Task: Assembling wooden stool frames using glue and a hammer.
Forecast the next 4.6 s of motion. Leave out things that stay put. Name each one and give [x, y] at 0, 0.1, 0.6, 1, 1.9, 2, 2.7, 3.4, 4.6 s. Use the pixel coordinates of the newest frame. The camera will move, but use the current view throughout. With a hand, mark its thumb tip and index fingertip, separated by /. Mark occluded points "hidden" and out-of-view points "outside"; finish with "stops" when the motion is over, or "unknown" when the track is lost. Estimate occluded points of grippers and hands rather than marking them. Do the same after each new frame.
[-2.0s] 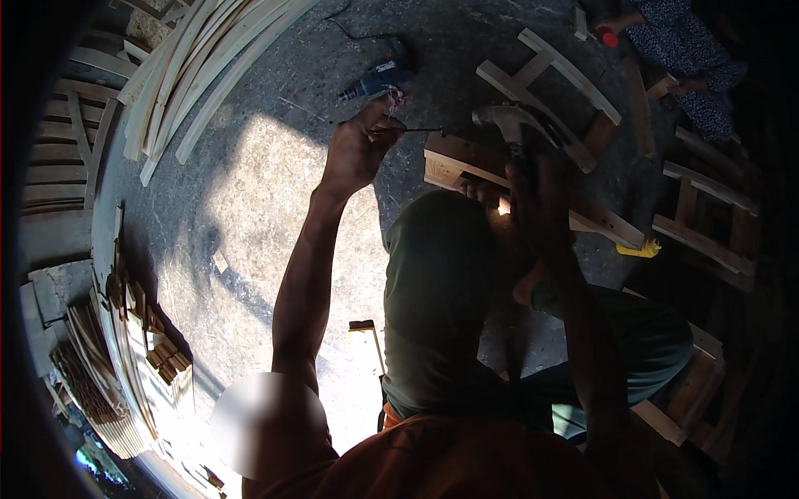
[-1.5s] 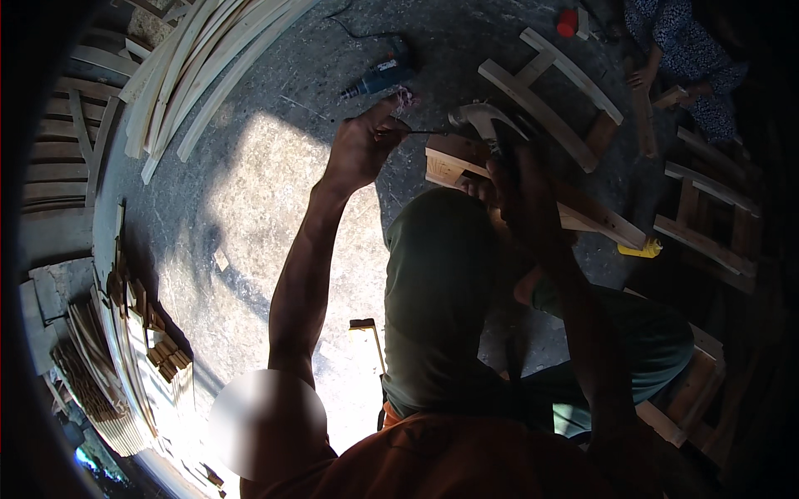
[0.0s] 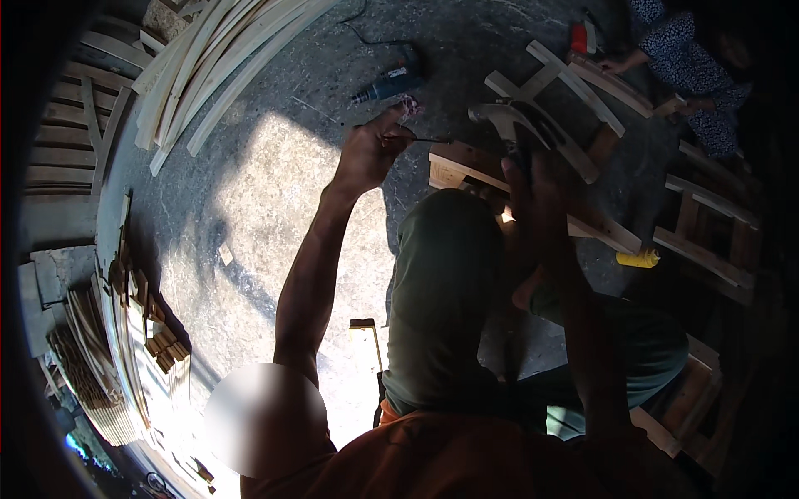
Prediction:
claw hammer with dark handle: [517, 137] [502, 140] [616, 77] [541, 117] [600, 166] [592, 186] [675, 283] hidden hidden
thin metal nail punch: [426, 140] [426, 137] [426, 138] [425, 140] [402, 123] [406, 130] hidden hidden hidden
wooden stool side frame: [537, 197] [537, 197] [537, 197] [537, 197] [537, 197] [537, 197] [537, 197] [543, 207] [541, 159]
left hand: [406, 140]/[406, 110] [405, 139]/[405, 109] [408, 139]/[409, 110] [406, 141]/[407, 109] [382, 131]/[370, 100] [387, 136]/[379, 108] [508, 82]/[526, 64] [565, 187]/[579, 171] [543, 82]/[540, 69]
right hand: [509, 162]/[521, 156] [499, 166]/[512, 160] [554, 118]/[552, 119] [520, 141]/[536, 122] [582, 190]/[583, 183] [580, 204]/[579, 210] [666, 300]/[678, 290] [591, 329]/[597, 324] [555, 231]/[566, 230]

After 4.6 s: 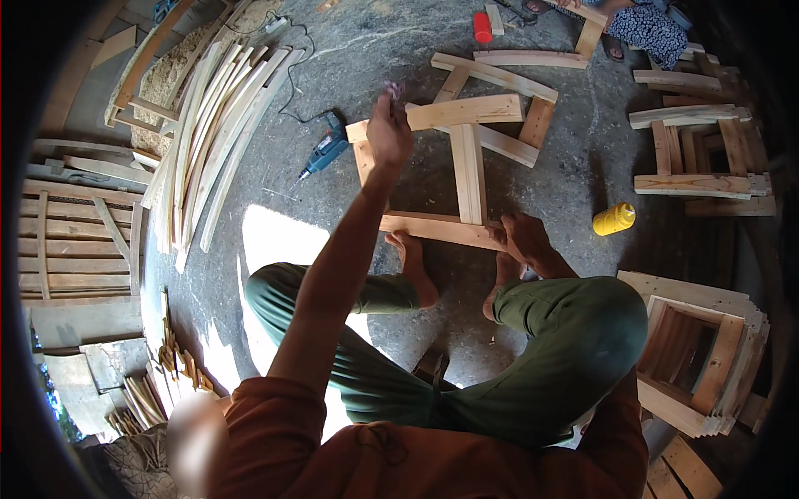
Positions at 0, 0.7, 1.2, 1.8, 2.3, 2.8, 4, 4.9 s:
claw hammer with dark handle: hidden hidden hidden hidden [572, 274] [583, 213] [695, 205] [556, 174]
wooden stool side frame: [439, 171] [450, 214] [455, 178] stops
left hand: [399, 104]/[395, 93] [448, 186]/[460, 166] [468, 135]/[475, 118] [481, 157]/[482, 132] [485, 163]/[492, 138] [488, 164]/[494, 137] [493, 164]/[496, 133] [493, 162]/[495, 127]
right hand: [491, 232]/[507, 226] [535, 206]/[531, 232] [575, 231]/[576, 237] [524, 218]/[533, 215] [524, 237]/[532, 233] [572, 245]/[592, 239] [655, 180]/[646, 171] [549, 194]/[564, 182]

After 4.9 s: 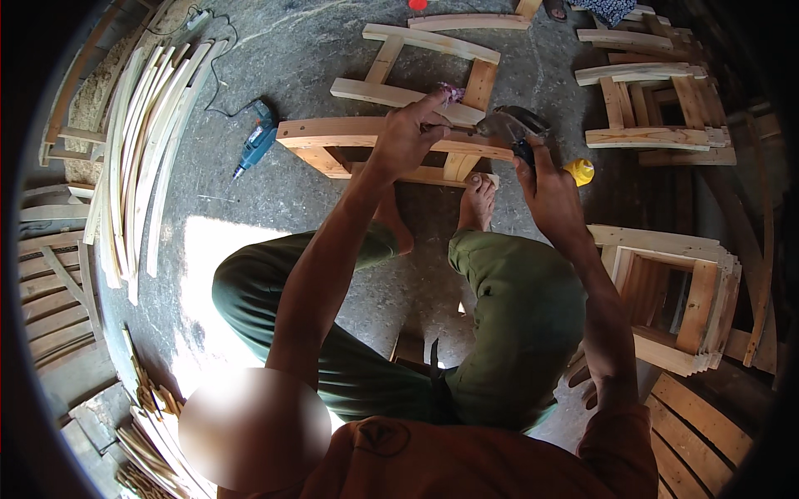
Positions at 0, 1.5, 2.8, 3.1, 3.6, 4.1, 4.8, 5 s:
claw hammer with dark handle: [519, 137] [522, 141] [540, 135] [564, 147] [539, 149] [510, 141] [539, 122] [513, 139]
thin metal nail punch: [456, 127] [459, 127] [457, 124] [436, 124] [445, 128] stops
left hand: [446, 130]/[445, 93] [443, 125]/[446, 91] [437, 114]/[437, 75] [419, 124]/[413, 86] [422, 125]/[418, 88] stops
right hand: [514, 158]/[527, 144] [518, 172]/[529, 154] [530, 150]/[544, 149] [550, 167]/[554, 183] [528, 167]/[532, 181] [500, 166]/[513, 156] [524, 147]/[539, 144] [513, 162]/[527, 148]

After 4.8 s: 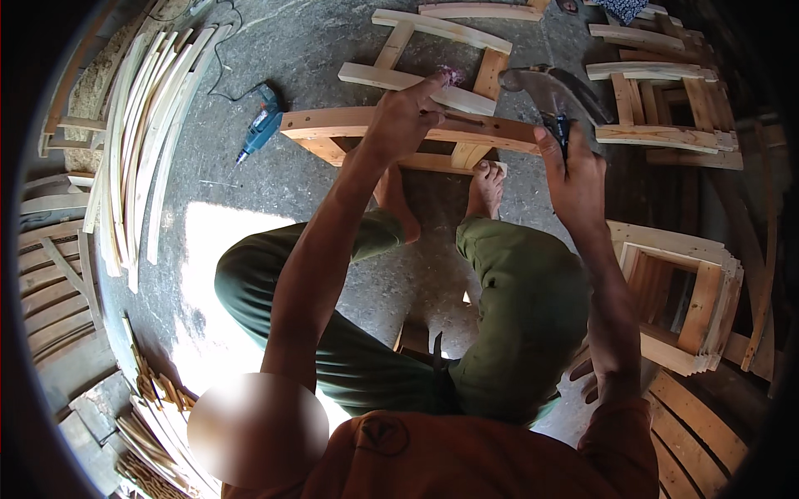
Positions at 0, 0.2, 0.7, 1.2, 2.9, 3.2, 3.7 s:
claw hammer with dark handle: [557, 115] [528, 130] [691, 172] [552, 114] [354, 118] [361, 96] [358, 101]
thin metal nail punch: [459, 119] [460, 116] [461, 117] [457, 113] [288, 125] [297, 123] [299, 121]
left hand: [440, 114]/[438, 74] [438, 116]/[438, 77] [438, 114]/[437, 76] [437, 109]/[430, 69] [268, 132]/[261, 108] [279, 129]/[271, 105] [281, 128]/[273, 103]
right hand: [541, 139]/[555, 137] [528, 154]/[542, 140] [647, 112]/[646, 93] [539, 132]/[553, 143] [366, 136]/[385, 129] [362, 117]/[380, 131] [360, 123]/[376, 136]

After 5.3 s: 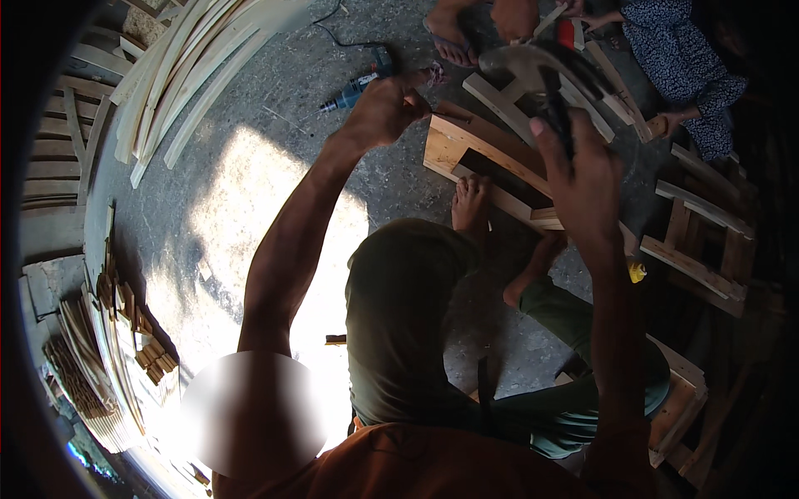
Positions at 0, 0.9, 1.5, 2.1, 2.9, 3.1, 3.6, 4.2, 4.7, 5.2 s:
claw hammer with dark handle: [551, 90] [542, 140] [576, 54] [493, 105] [636, 93] [483, 111] [480, 153] [503, 126] [487, 117] [642, 20]
thin metal nail punch: [446, 115] [424, 102] [423, 109] [419, 104] [418, 107] stops
left hand: [423, 111]/[428, 79] [404, 102]/[397, 70] [402, 109]/[394, 70] [398, 106]/[395, 75] [396, 108]/[393, 76] [395, 108]/[392, 74] stops
right hand: [545, 115]/[562, 122] [528, 161]/[537, 166] [535, 95]/[547, 102] [487, 129]/[505, 113] [577, 31]/[582, 23] [477, 131]/[498, 125] [477, 175]/[488, 174] [493, 150]/[504, 141] [481, 142]/[493, 137] [525, 81]/[544, 72]

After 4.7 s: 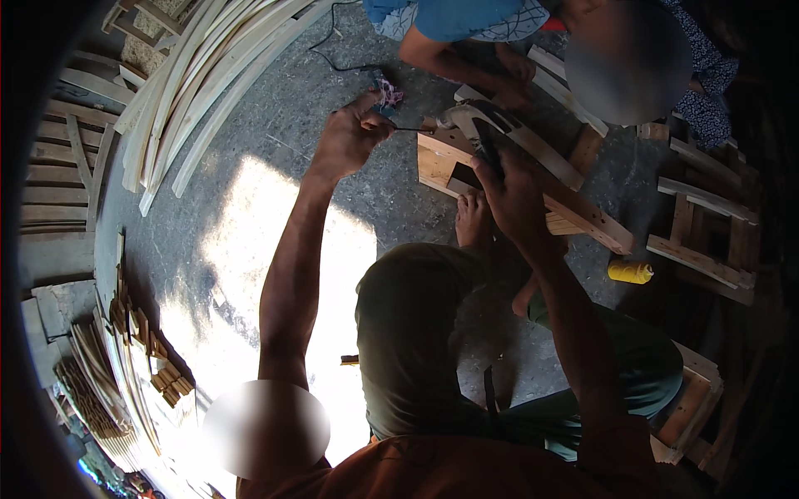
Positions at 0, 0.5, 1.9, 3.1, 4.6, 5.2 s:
claw hammer with dark handle: [482, 136] [620, 27] [503, 111] [601, 187] hidden hidden
wooden stool side frame: [517, 190] [517, 190] [517, 190] [517, 190] [518, 186] [495, 178]
left hand: [390, 131]/[381, 99] [389, 131]/[384, 98] [384, 125]/[384, 93] [343, 157]/[346, 151] [422, 189]/[407, 171] [441, 162]/[394, 125]
right hand: [478, 162]/[490, 155] [512, 104]/[531, 91] [484, 145]/[503, 136] [599, 203]/[610, 197] [562, 207]/[568, 173] [510, 177]/[501, 180]

